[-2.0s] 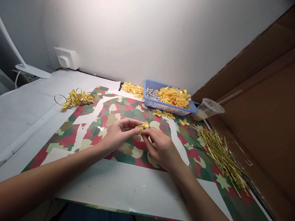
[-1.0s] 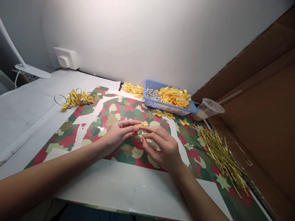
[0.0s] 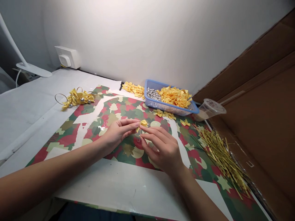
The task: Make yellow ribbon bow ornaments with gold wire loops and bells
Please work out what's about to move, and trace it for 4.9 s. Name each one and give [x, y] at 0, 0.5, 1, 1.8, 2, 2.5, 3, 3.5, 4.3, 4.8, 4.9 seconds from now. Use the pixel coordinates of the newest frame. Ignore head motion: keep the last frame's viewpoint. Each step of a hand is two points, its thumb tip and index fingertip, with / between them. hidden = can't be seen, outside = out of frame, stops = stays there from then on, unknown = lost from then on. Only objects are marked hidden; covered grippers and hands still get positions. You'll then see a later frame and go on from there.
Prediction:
yellow ribbon bow with gold wire loop: [143, 125] [146, 134] [148, 143] [147, 145] [147, 145] [146, 146] [147, 147] [146, 150] [144, 159] [144, 140] [144, 140]
left hand: [141, 125]/[140, 124] [146, 131]/[146, 130] [150, 138]/[145, 140] [149, 139]/[142, 139] [149, 139]/[142, 138] [149, 140]/[142, 137] [147, 142]/[144, 138] [145, 144]/[146, 137] [143, 153]/[144, 145] [144, 132]/[140, 127] [144, 133]/[141, 128]
right hand: [143, 138]/[140, 140] [149, 130]/[147, 133] [148, 137]/[149, 140] [148, 137]/[148, 140] [148, 137]/[148, 141] [147, 137]/[147, 140] [148, 136]/[147, 141] [148, 143]/[146, 143] [145, 150]/[147, 153] [138, 147]/[142, 136] [139, 145]/[143, 137]

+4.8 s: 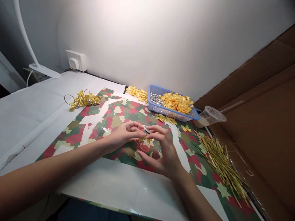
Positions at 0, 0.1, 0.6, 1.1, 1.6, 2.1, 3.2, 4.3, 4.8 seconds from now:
yellow ribbon bow with gold wire loop: [147, 142] [147, 142] [146, 143] [149, 144] [149, 144] [147, 144] [139, 140] [143, 146] [144, 143]
left hand: [148, 135]/[144, 130] [148, 135]/[145, 131] [148, 136]/[145, 131] [149, 139]/[148, 133] [149, 140]/[148, 134] [147, 139]/[147, 134] [142, 136]/[141, 133] [146, 141]/[145, 136] [150, 142]/[146, 141]
right hand: [142, 149]/[147, 138] [143, 147]/[147, 139] [148, 137]/[149, 132] [153, 133]/[152, 136] [161, 128]/[159, 130] [168, 125]/[167, 127] [160, 129]/[160, 132] [147, 142]/[146, 144] [149, 141]/[147, 144]

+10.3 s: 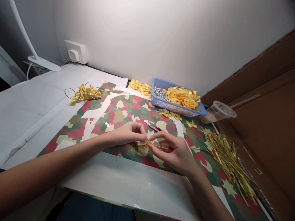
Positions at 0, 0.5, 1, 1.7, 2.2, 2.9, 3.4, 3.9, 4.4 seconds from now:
yellow ribbon bow with gold wire loop: [144, 144] [144, 144] [147, 133] [149, 128] [149, 127] [149, 127] [149, 127] [151, 138] [165, 144]
left hand: [146, 141]/[143, 139] [145, 141]/[142, 139] [147, 135]/[144, 137] [146, 131]/[144, 134] [146, 131]/[143, 134] [146, 131]/[143, 134] [147, 131]/[143, 134] [146, 136]/[145, 134] [159, 129]/[158, 130]
right hand: [152, 145]/[150, 145] [150, 146]/[151, 148] [151, 135]/[153, 130] [150, 131]/[150, 134] [151, 131]/[149, 133] [151, 130]/[150, 133] [151, 130]/[150, 133] [154, 132]/[152, 134] [167, 131]/[160, 129]

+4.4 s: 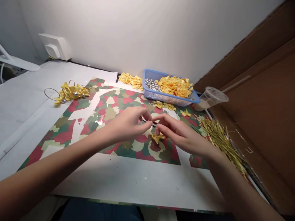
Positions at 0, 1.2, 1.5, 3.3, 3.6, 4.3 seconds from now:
yellow ribbon bow with gold wire loop: [158, 138] [161, 138] [161, 138] [136, 160] stops
left hand: [150, 124]/[150, 124] [157, 134]/[157, 130] [157, 135]/[155, 131] [125, 159]/[133, 165] [128, 156]/[137, 159] [128, 158]/[138, 160]
right hand: [158, 125]/[152, 123] [168, 123]/[164, 121] [171, 121]/[169, 122] unknown

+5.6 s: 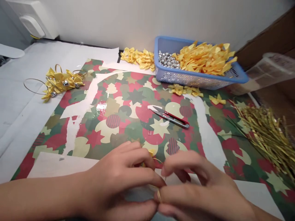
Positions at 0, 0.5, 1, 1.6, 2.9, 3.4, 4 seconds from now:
yellow ribbon bow with gold wire loop: [152, 157] [136, 168] [138, 157] [136, 164] [139, 162] stops
red-handled thread snips: [171, 117] [168, 120] [166, 122] [181, 140] [159, 170] [154, 173] [154, 170]
left hand: [157, 190]/[161, 191] [147, 153]/[149, 144] [143, 159]/[157, 146] [138, 169]/[162, 151] [137, 161]/[157, 146] stops
right hand: [159, 204]/[156, 204] [148, 120]/[155, 129] [174, 128]/[178, 127] [178, 144]/[182, 142] [155, 176]/[156, 161] [148, 176]/[153, 163] [150, 174]/[152, 165]

